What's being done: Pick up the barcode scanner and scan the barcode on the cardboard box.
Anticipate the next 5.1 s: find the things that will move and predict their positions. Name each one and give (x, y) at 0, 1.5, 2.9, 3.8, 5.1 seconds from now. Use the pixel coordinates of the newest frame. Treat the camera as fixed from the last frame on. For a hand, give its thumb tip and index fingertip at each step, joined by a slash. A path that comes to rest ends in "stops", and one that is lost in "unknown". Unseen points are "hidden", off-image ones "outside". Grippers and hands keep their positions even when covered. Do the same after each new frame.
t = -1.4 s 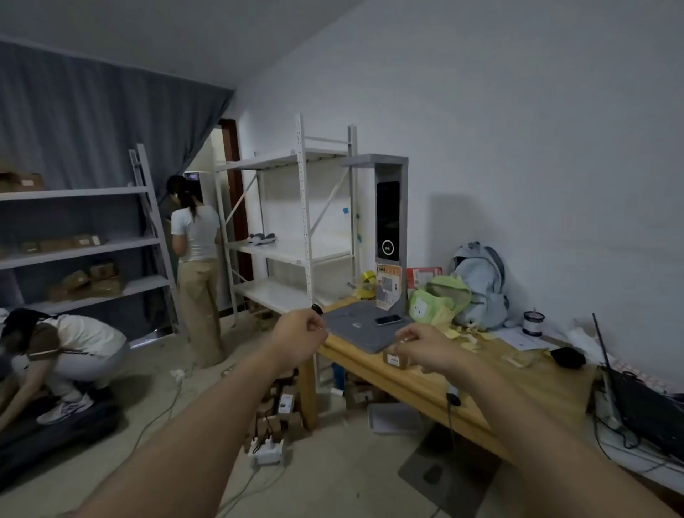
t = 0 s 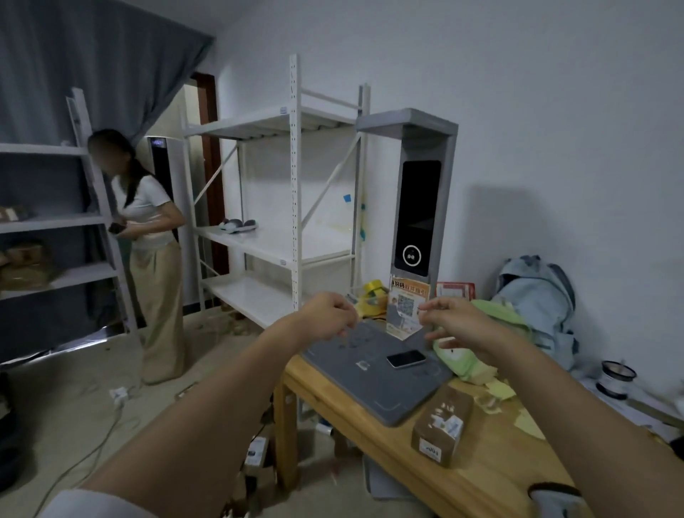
brown cardboard box: (442, 424) (442, 424) (447, 434) (447, 435) (447, 442)
handheld barcode scanner: (556, 500) (556, 500) (528, 474) (486, 428) (512, 507)
left hand: (352, 317)/(356, 323) (448, 307)/(447, 311) (429, 435)/(437, 406) (427, 438)/(438, 410) (434, 421)/(440, 416)
right hand: (418, 315)/(416, 311) (520, 341)/(530, 343) (517, 476)/(520, 469) (484, 420)/(486, 415) (485, 455)/(548, 471)

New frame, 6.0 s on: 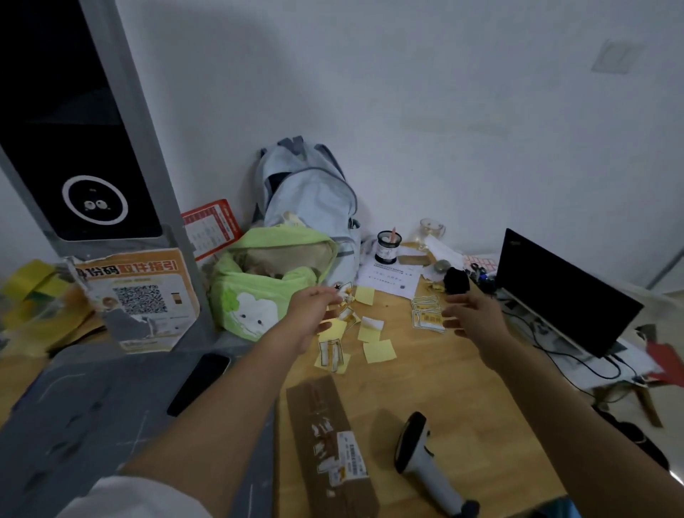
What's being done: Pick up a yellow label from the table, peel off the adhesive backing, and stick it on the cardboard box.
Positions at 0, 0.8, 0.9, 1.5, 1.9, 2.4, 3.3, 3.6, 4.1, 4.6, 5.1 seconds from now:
yellow printed label: (430, 319) (430, 319) (430, 319) (431, 320) (429, 327) (430, 328) (418, 273) (413, 263) (393, 229) (354, 203) (323, 213)
left hand: (336, 298)/(340, 293) (373, 296)/(373, 294) (382, 295)/(383, 292) (387, 311)/(390, 311) (385, 315)/(387, 313) (391, 317)/(392, 317) (407, 270)/(409, 269) (401, 262)/(400, 262) (365, 222)/(381, 231) (353, 205)/(365, 199) (324, 212)/(328, 202)
right hand: (447, 311)/(444, 303) (444, 303)/(440, 297) (446, 304)/(442, 299) (442, 323)/(438, 314) (443, 325)/(443, 324) (445, 325)/(443, 324) (437, 270)/(433, 272) (430, 263)/(426, 265) (412, 223)/(410, 223) (359, 197)/(357, 197) (329, 196)/(327, 194)

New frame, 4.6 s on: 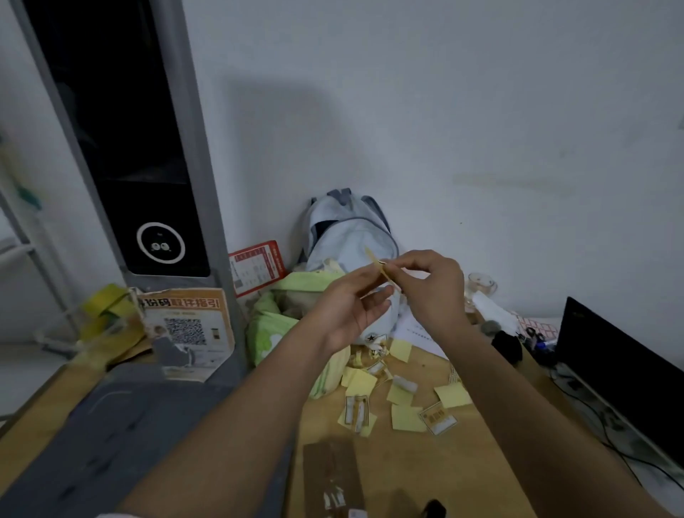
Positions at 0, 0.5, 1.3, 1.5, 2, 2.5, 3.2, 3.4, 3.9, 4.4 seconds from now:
brown cardboard box: (333, 483) (333, 483) (333, 483) (333, 483) (333, 483) (333, 483) (333, 483) (333, 483) (333, 483) (338, 507)
yellow printed label: (382, 269) (347, 279) (382, 249) (431, 219) (463, 270) (499, 299) (409, 298) (378, 309) (337, 402) (335, 468)
yellow label backing paper: hidden hidden (335, 261) (305, 287) (387, 368) (396, 399) (409, 444) stops
left hand: (380, 271)/(393, 266) (348, 278)/(352, 270) (311, 275)/(317, 265) (284, 301)/(292, 291) (369, 368)/(373, 361) (438, 415)/(427, 406) (394, 307)/(393, 303) (364, 317)/(360, 315) (325, 406)/(320, 412) (319, 472)/(319, 472)
right hand: (387, 264)/(385, 263) (353, 265)/(352, 263) (416, 228)/(411, 234) (456, 212)/(458, 213) (486, 265)/(481, 267) (521, 294)/(518, 295) (424, 312)/(431, 283) (394, 323)/(397, 293) (347, 400)/(352, 385) (340, 453)/(355, 430)

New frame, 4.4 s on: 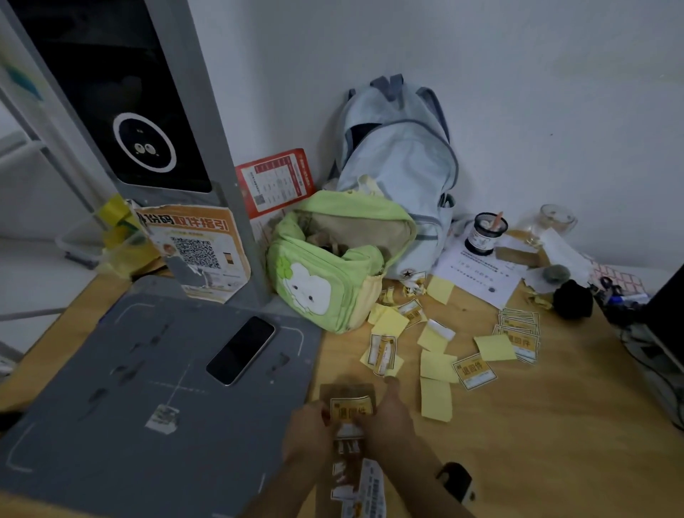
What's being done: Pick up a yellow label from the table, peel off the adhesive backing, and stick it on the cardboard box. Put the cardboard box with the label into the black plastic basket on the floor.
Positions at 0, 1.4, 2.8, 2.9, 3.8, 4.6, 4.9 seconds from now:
brown cardboard box: (352, 454) (390, 326) hidden hidden hidden hidden hidden
yellow printed label: (352, 414) (382, 248) hidden hidden hidden hidden hidden
left hand: (334, 418)/(335, 415) (354, 253)/(352, 258) unknown
right hand: (359, 404)/(378, 380) (407, 253)/(400, 257) unknown

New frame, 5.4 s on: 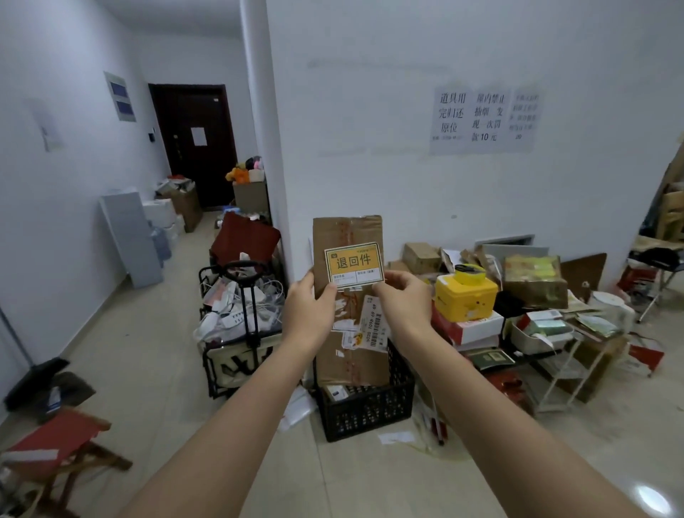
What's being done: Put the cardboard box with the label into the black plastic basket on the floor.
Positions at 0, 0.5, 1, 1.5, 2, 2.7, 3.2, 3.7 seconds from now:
brown cardboard box: (351, 301) (378, 243) (374, 236) (349, 231) (341, 253) (338, 307) (339, 343) (337, 354)
yellow printed label: (354, 265) (379, 221) (376, 219) (350, 219) (339, 244) (337, 300) (337, 336) (334, 349)
left hand: (335, 277)/(338, 268) (367, 227)/(365, 223) (364, 223)/(361, 219) (344, 224)/(340, 225) (339, 254)/(333, 252) (332, 303)/(332, 309) (331, 340)/(330, 344) (336, 353)/(329, 364)
right hand: (373, 278)/(373, 272) (395, 228)/(394, 225) (387, 223)/(395, 221) (356, 219)/(358, 220) (346, 252)/(346, 241) (344, 308)/(342, 306) (345, 344)/(344, 342) (344, 355)/(344, 353)

